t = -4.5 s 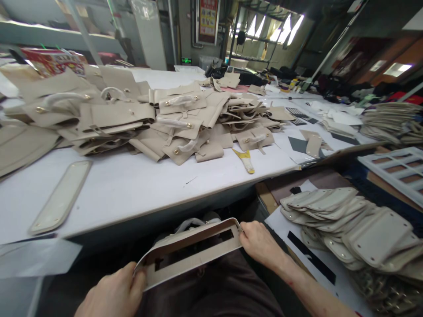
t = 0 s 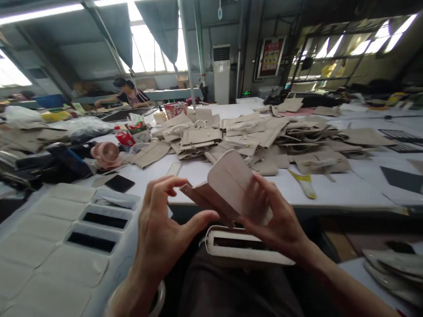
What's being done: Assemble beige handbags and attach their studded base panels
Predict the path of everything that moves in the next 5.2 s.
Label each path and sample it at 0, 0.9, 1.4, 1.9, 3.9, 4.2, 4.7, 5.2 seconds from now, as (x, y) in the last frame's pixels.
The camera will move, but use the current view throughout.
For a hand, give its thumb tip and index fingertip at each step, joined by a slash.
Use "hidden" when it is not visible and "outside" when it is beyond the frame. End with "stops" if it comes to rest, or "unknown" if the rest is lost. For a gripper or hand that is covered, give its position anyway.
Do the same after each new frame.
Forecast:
beige handbag body: (248, 248) (263, 251) (254, 255) (249, 257) (260, 256) (261, 261) (261, 264) (261, 265)
rounded off-white base insert panel: (237, 189) (261, 229) (251, 240) (241, 242) (247, 240) (250, 241) (253, 242) (253, 243)
left hand: (213, 211)/(190, 180) (221, 237)/(220, 227) (203, 236)/(209, 232) (202, 235)/(213, 227) unknown
right hand: (243, 215)/(253, 175) (267, 238)/(254, 210) (259, 252)/(240, 229) (257, 249)/(240, 237) (230, 245)/(217, 237) (227, 243)/(216, 237) (229, 245)/(216, 237) (229, 248)/(214, 241)

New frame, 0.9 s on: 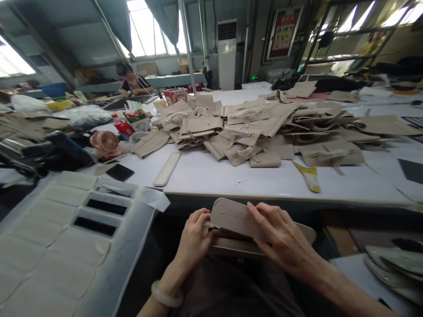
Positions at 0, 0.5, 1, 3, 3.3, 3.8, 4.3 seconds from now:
beige handbag body: (259, 242) (250, 246) (245, 248) (256, 247) (257, 252) (256, 254) (256, 255)
rounded off-white base insert panel: (254, 224) (244, 234) (235, 235) (241, 233) (244, 235) (247, 235) (247, 237)
left hand: (214, 229)/(214, 219) (196, 227)/(205, 222) (196, 226)/(208, 219) unknown
right hand: (261, 233)/(248, 204) (251, 246)/(233, 222) (251, 243)/(234, 230) (224, 237)/(211, 228) (220, 235)/(209, 228) (223, 237)/(210, 228) (222, 239)/(207, 232)

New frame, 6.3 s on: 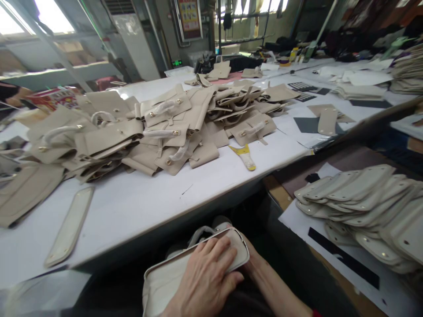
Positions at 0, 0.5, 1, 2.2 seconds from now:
left hand: (242, 277)/(241, 258) (244, 269)/(244, 248) (244, 271)/(241, 251) (229, 235)/(239, 237)

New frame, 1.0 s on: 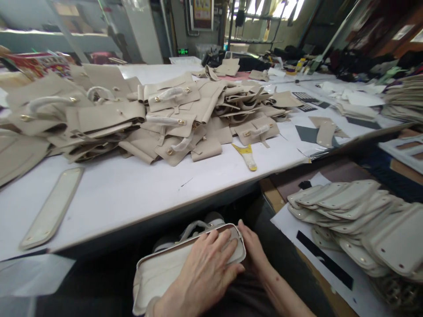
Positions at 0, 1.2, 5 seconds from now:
beige handbag body: (189, 266) (194, 263) (198, 264)
rounded off-white base insert panel: (189, 268) (194, 265) (197, 262)
left hand: (243, 265)/(241, 246) (229, 230)/(238, 232) unknown
right hand: (238, 224)/(228, 234) (238, 239)/(236, 248) (163, 235)/(167, 229)

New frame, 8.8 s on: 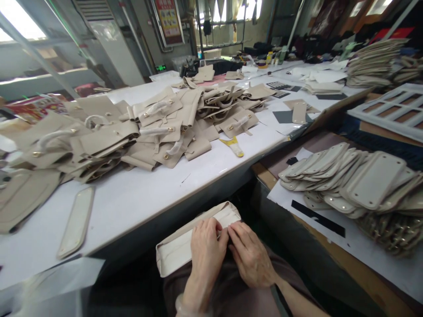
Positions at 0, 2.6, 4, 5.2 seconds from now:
beige handbag body: (198, 241) (200, 244) (205, 243) (207, 242)
rounded off-white base insert panel: (198, 240) (200, 242) (205, 242) (208, 241)
yellow scraper tool: (233, 146) (231, 144) (250, 225) (254, 244)
right hand: (237, 246)/(228, 229) (227, 147)/(232, 143) (238, 218)/(238, 220) (241, 228)/(242, 238)

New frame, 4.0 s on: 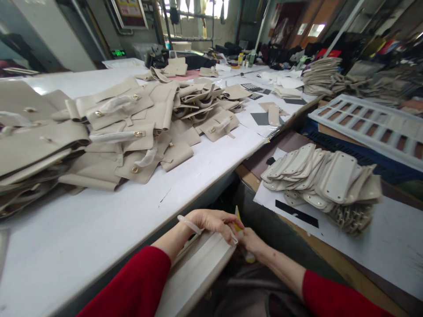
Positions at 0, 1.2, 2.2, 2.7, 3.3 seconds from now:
yellow scraper tool: (243, 236) (252, 258) (270, 244) (222, 216) (219, 221)
left hand: (234, 250)/(246, 235) (236, 243)/(241, 219) (216, 221)/(217, 228) (219, 224)/(218, 240) (219, 224)/(217, 243)
right hand: (231, 234)/(231, 235) (239, 249)/(240, 260) (250, 233)/(243, 246) (206, 214)/(204, 228) (206, 222)/(209, 232)

